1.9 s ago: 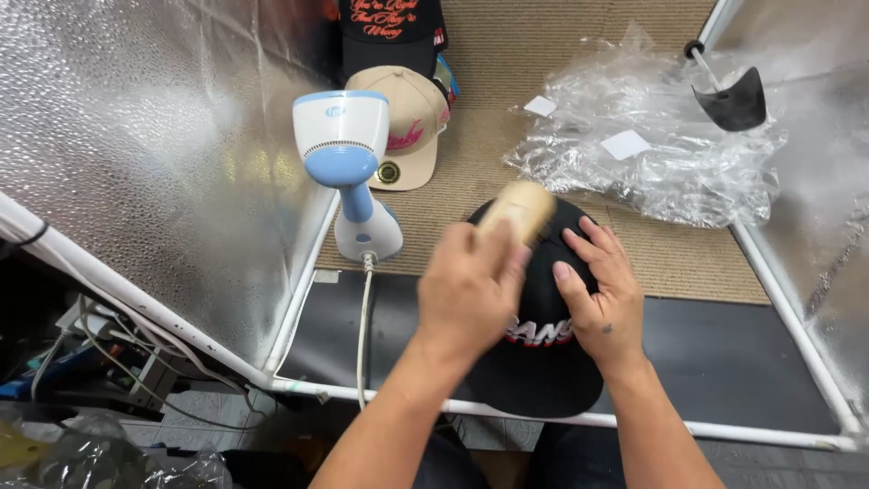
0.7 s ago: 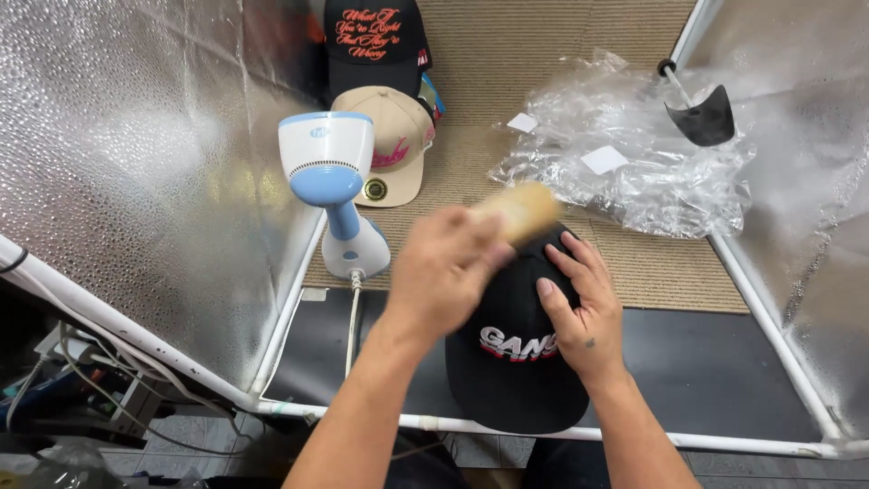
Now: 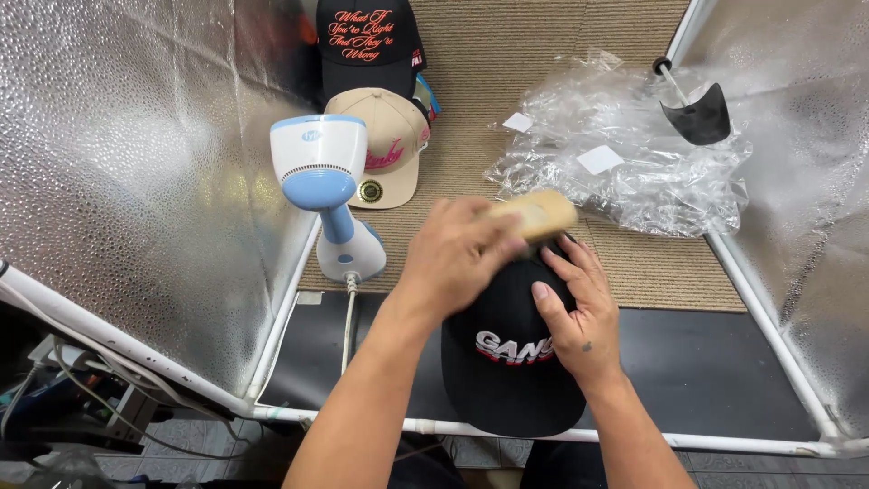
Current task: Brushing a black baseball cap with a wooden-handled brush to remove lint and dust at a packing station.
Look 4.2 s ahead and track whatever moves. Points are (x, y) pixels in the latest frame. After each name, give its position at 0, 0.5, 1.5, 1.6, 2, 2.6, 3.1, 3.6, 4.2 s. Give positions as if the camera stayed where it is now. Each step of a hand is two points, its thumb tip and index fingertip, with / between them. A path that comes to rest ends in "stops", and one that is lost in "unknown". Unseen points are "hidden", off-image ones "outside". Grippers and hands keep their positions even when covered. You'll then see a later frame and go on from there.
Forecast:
wooden-handled brush: (530, 219) (533, 203) (523, 193) (546, 209) (470, 191) (529, 226) (439, 250) (425, 279) (406, 294)
black GANG baseball cap: (513, 323) (520, 322) (521, 323) (516, 320) (513, 318) (507, 331) (500, 338) (498, 337) (482, 333)
left hand: (519, 240)/(513, 223) (532, 205)/(523, 203) (521, 198)/(514, 190) (543, 209)/(538, 199) (473, 191)/(464, 188) (520, 248)/(516, 226) (423, 267)/(413, 241) (422, 295)/(419, 277) (408, 316)/(396, 280)

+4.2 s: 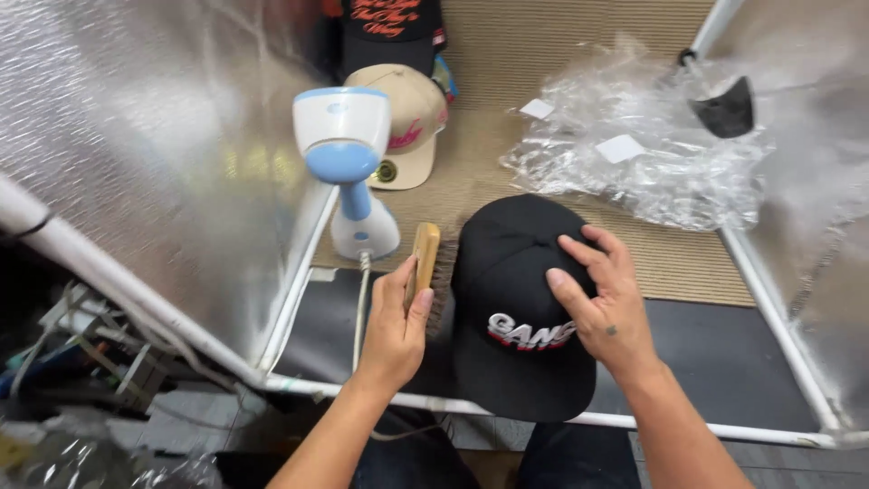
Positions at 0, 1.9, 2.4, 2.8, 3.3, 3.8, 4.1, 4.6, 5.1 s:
wooden-handled brush: (430, 272) (459, 82) (424, 173) (556, 211) (541, 221) (545, 190) (505, 203) (572, 174) (557, 178)
black GANG baseball cap: (524, 306) (537, 279) (537, 279) (537, 279) (537, 279) (541, 286) stops
left hand: (432, 293)/(421, 257) (444, 92)/(445, 65) (415, 205)/(415, 184) (538, 227)/(533, 210) (533, 243)/(529, 220) (577, 321)/(567, 282) stops

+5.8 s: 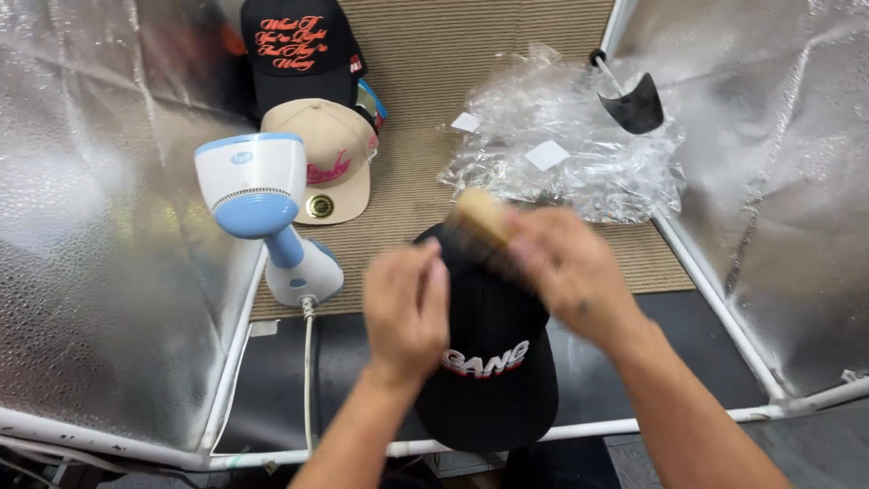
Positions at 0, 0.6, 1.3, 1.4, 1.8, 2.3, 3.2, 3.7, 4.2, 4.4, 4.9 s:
wooden-handled brush: (492, 234) (552, 276) (477, 321) (519, 286) (565, 296) (559, 257) (549, 240) (561, 256) (522, 223) (533, 228) (552, 251)
left hand: (448, 268)/(452, 249) (470, 219)/(458, 215) (464, 218)/(461, 210) (464, 218)/(461, 209) (465, 218)/(459, 211) (463, 217)/(459, 210) (460, 218)/(458, 211) (449, 212)/(452, 210) (439, 210)/(439, 217) (443, 212)/(437, 215) (439, 220)/(438, 218)
right hand: (524, 247)/(511, 219) (572, 281)/(575, 256) (501, 344)/(504, 309) (540, 313)/(547, 280) (579, 296)/(579, 276) (565, 268)/(559, 253) (561, 252)/(569, 242) (550, 236)/(546, 232) (531, 222)/(524, 224) (544, 235)/(540, 234) (558, 237)/(553, 225)

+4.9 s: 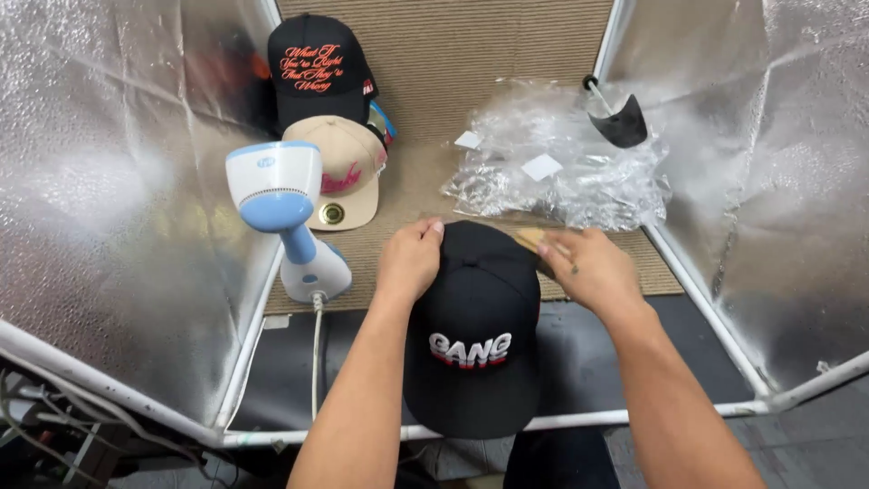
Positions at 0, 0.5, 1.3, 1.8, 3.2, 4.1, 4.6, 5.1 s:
wooden-handled brush: (538, 244) (540, 262) (453, 224) (507, 206) (538, 274) (444, 368) (562, 355) (542, 362)
black GANG baseball cap: (472, 327) (472, 316) (472, 320) (475, 311) (473, 310) stops
right hand: (542, 230)/(538, 221) (516, 236)/(509, 243) (470, 224)/(459, 205) (517, 219)/(513, 220) (560, 289)/(561, 263) (451, 398)/(443, 367) (580, 384)/(571, 354) (564, 394)/(552, 362)

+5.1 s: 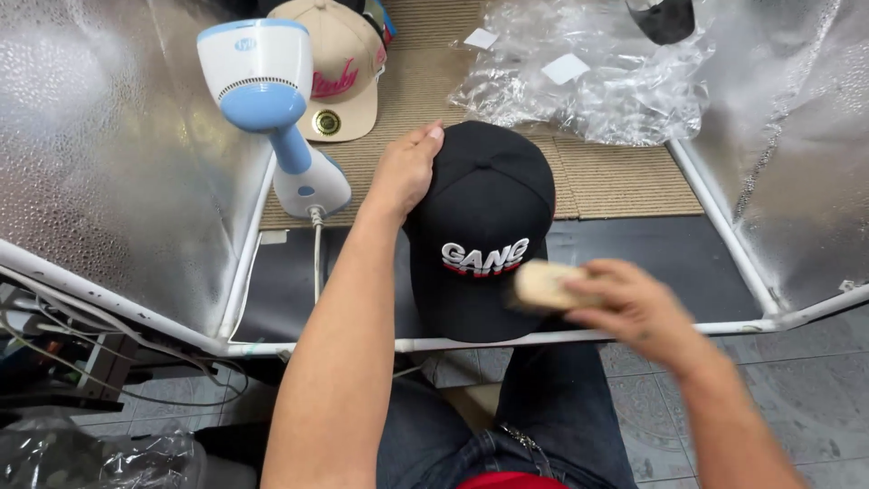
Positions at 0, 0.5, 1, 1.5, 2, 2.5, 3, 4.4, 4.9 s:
wooden-handled brush: (557, 288) (550, 289) (431, 317) (562, 298) (549, 308) (465, 308) (510, 315) (479, 240) (472, 221)
right hand: (577, 319)/(568, 288) (570, 317)/(565, 290) (432, 342)/(443, 327) (586, 328)/(580, 297) (576, 332)/(574, 307) (482, 339)/(479, 313) (536, 334)/(527, 308) (506, 251)/(504, 219) (498, 254)/(502, 218)

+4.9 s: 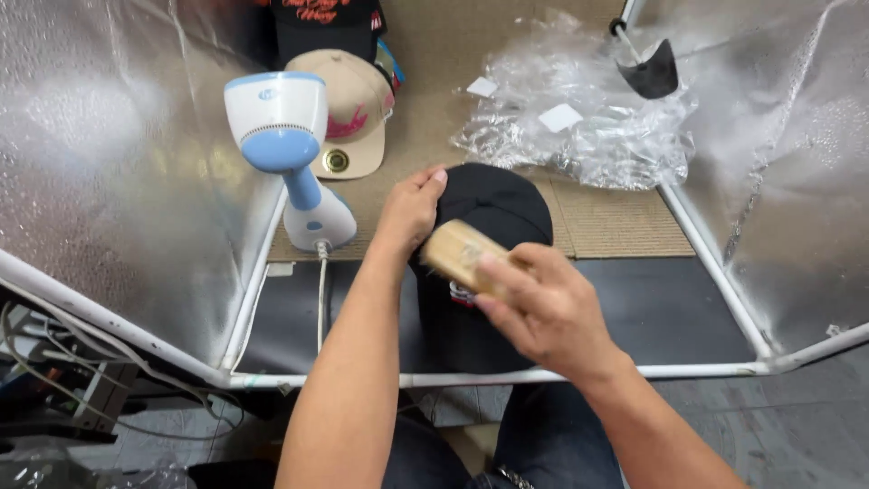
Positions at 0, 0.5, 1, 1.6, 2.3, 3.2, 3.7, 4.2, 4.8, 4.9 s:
wooden-handled brush: (471, 259) (482, 246) (545, 226) (432, 304) (497, 335) (499, 211) (527, 301) (595, 264) (562, 208) (563, 196)
left hand: (443, 175)/(445, 171) (445, 172)/(447, 169) (444, 173)/(447, 169) (444, 176)/(447, 168) (448, 169)/(449, 165) (458, 172)/(463, 163) (453, 171)/(458, 166) (455, 169)/(460, 162) (448, 172)/(444, 165) (447, 173)/(444, 165)
right hand: (495, 292)/(500, 258) (503, 276)/(502, 251) (542, 256)/(553, 231) (437, 323)/(431, 316) (529, 332)/(517, 307) (490, 253)/(508, 197) (552, 314)/(545, 289) (591, 284)/(602, 245) (575, 209)/(579, 180) (579, 206)/(579, 188)

